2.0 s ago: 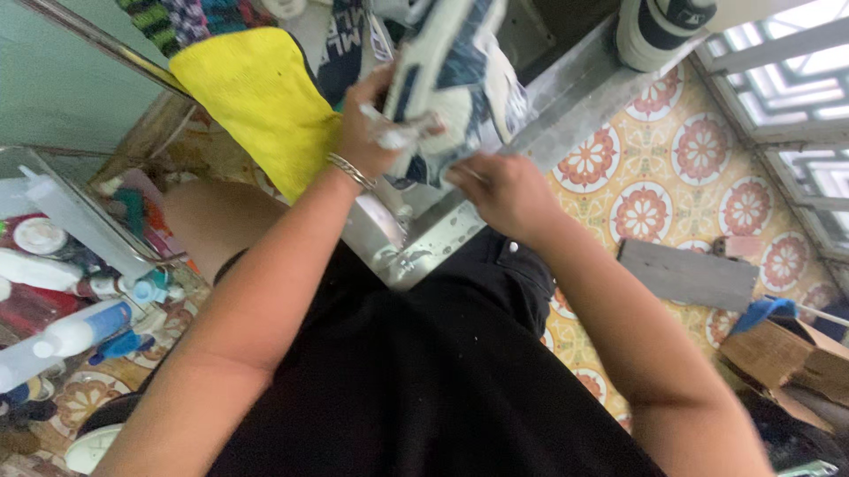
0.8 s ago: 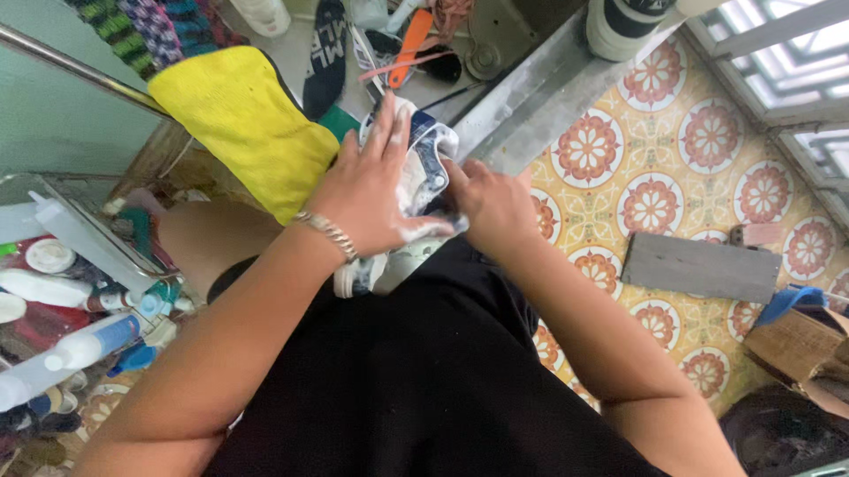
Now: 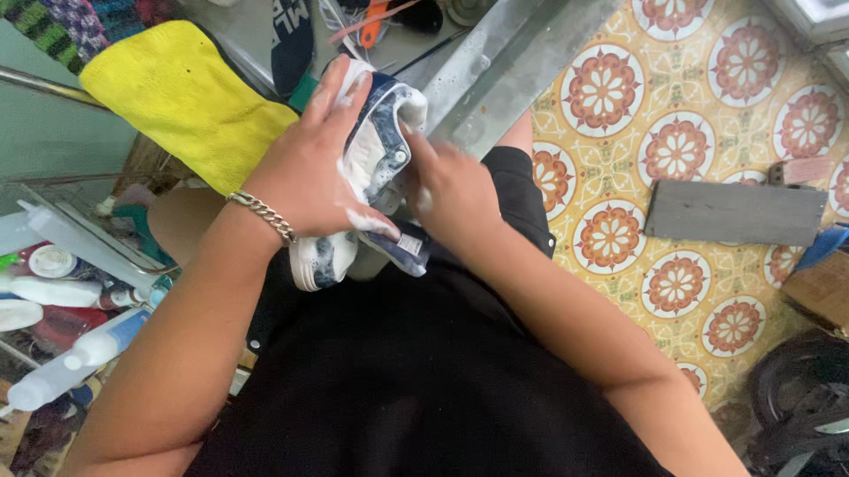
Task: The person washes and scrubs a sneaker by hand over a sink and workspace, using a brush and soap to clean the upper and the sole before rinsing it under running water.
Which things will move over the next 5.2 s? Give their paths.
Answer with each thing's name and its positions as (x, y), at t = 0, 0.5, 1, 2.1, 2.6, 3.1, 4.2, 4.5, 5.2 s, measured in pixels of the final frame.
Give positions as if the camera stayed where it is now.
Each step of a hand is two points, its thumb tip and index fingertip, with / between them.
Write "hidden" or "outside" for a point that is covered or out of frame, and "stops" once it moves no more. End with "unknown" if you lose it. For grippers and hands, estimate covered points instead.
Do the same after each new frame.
white and navy patterned sneaker: (367, 172) (372, 172) (375, 171) (361, 164) (382, 191) (400, 187) (401, 185) (401, 186) (424, 146)
white brush with blue-grey bristles: (407, 187) (408, 190) hidden (408, 115) (413, 79) (331, 94) (317, 111) (328, 110) (554, 139)
left hand: (388, 237)/(363, 73) (391, 232)/(363, 76) (379, 216)/(363, 77) (336, 126)/(288, 59) (354, 107)/(357, 82) (360, 108)/(357, 85) (362, 119)/(358, 91) (353, 114)/(346, 88) (338, 148)/(320, 133)
right hand: (417, 176)/(406, 126) (420, 222)/(411, 194) (422, 173)/(415, 129) (416, 153)/(407, 134) (420, 118)/(422, 70) (345, 50)/(373, 64) (313, 59)/(351, 54) (344, 60)/(366, 67) (498, 134)/(524, 127)

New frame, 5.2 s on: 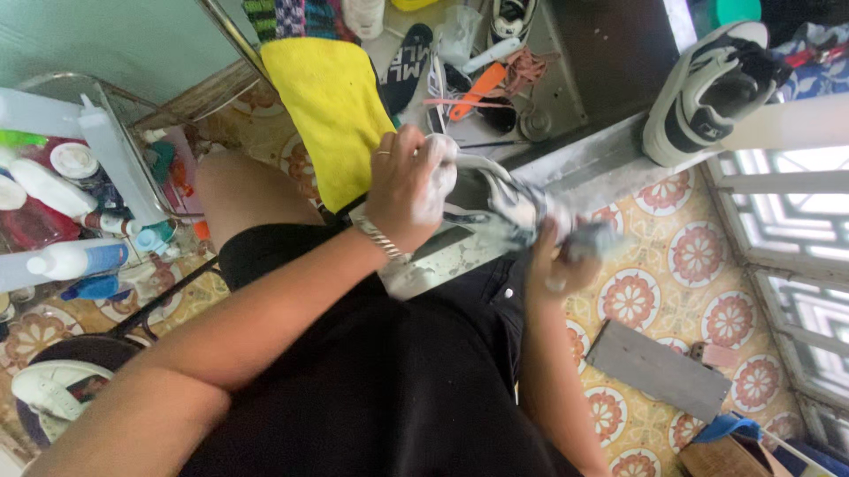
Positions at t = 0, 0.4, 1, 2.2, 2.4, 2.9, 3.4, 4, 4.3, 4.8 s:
white and navy patterned sneaker: (501, 201) (482, 182) (445, 167) (443, 172) (441, 172) (447, 193) (452, 182) outside (351, 14) (344, 14)
white brush with blue-grey bristles: (590, 241) (568, 147) (512, 229) (546, 202) (500, 185) (504, 165) (546, 180) (498, 150) (482, 139) (462, 126)
long white and grey brush with dark bristles: (492, 54) (492, 54) (492, 54) (492, 54) (492, 54) (492, 54) (492, 54) (492, 54) (492, 54) (454, 30)
left hand: (451, 173)/(449, 156) (456, 257)/(457, 232) (469, 244)/(469, 224) (458, 259)/(453, 234) (445, 265)/(440, 249) (441, 149)/(431, 137) (420, 147)/(427, 144) outside (300, 9)/outside (292, 23)/outside
right hand: (549, 219)/(570, 222) (557, 174)/(578, 146) (521, 242)/(526, 227) (550, 222)/(554, 210) (476, 224)/(493, 206) (469, 226)/(485, 183) (487, 228)/(516, 189) (502, 138)/(502, 133) (435, 122)/(450, 123) (441, 19)/(440, 2)

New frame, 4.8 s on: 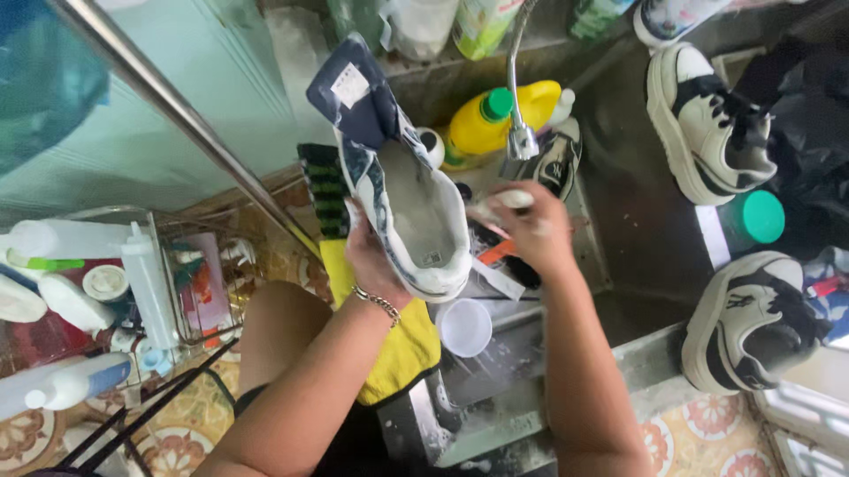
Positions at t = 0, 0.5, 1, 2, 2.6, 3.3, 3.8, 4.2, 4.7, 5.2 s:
white and navy patterned sneaker: (405, 199) (418, 187) (421, 179) (433, 193) (441, 198) (454, 208) (454, 212) (468, 214) (466, 205) (471, 211)
long white and grey brush with dark bristles: (504, 203) outside outside (538, 230) (501, 259) (541, 229) (527, 288) (536, 306) (508, 299) (546, 23)
left hand: (352, 203)/(396, 181) (369, 195)/(403, 177) (375, 196)/(413, 182) (400, 206)/(424, 193) (405, 212)/(424, 198) (407, 214)/(432, 204) (406, 218)/(429, 205) (421, 222)/(437, 215) (417, 214)/(435, 205) (416, 214)/(437, 207)
right hand: (497, 210)/(499, 193) outside outside (522, 246)/(530, 237) (476, 270)/(478, 260) (513, 244)/(526, 242) (512, 289)/(517, 289) (513, 313)/(523, 309) (497, 311)/(500, 301) (535, 42)/(548, 11)

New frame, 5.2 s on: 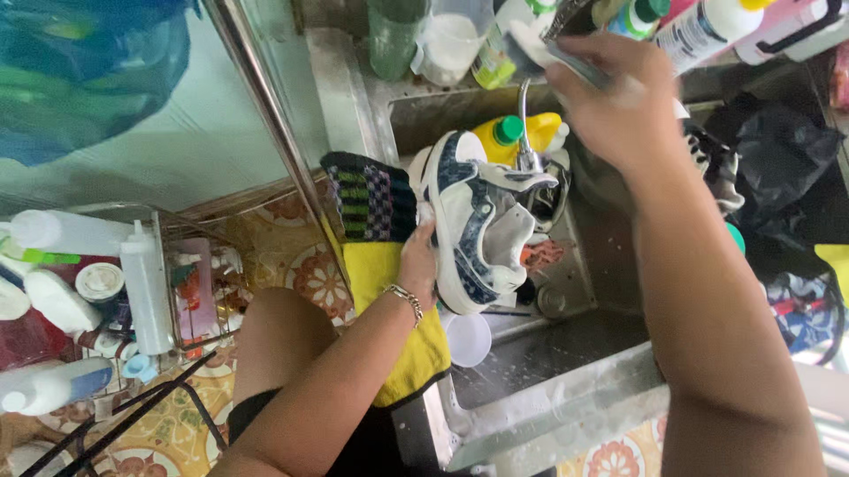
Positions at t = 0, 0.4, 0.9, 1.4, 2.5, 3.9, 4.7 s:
white and navy patterned sneaker: (478, 223) (467, 214) (461, 219) (451, 218) (464, 223) (466, 238) (425, 209)
long white and grey brush with dark bristles: (564, 60) (443, 5) (487, 5) (522, 38) (519, 296) (526, 296) hidden
left hand: (427, 223)/(444, 219) (425, 214)/(447, 211) (419, 219)/(443, 213) (409, 213)/(439, 206) (430, 234)/(439, 216) (422, 224)/(445, 221) (377, 204)/(413, 193)
right hand: (564, 74)/(575, 50) (460, 16)/outside outside (557, 46)/(555, 41) (532, 292)/(524, 290) (532, 313)/(506, 286) (411, 310)/(472, 240)

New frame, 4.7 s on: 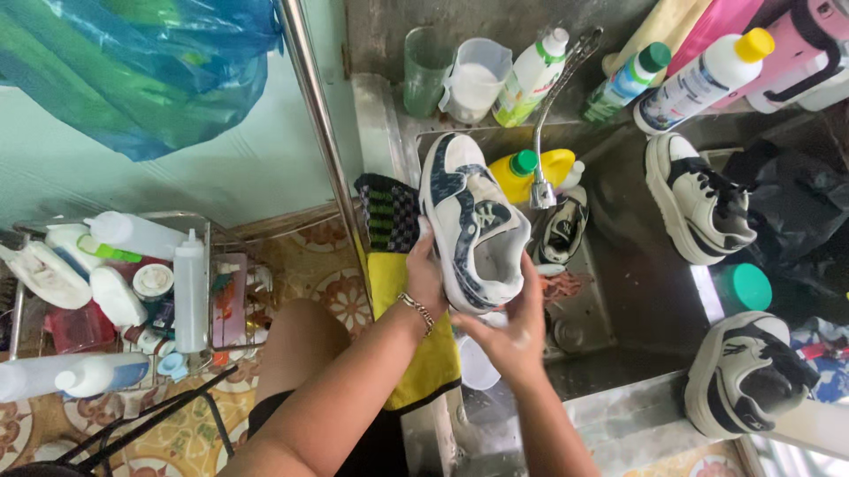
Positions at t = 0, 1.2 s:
white and navy patterned sneaker: (472, 225) (382, 135)
right hand: (456, 314)/(515, 254) (515, 249)/(512, 247)

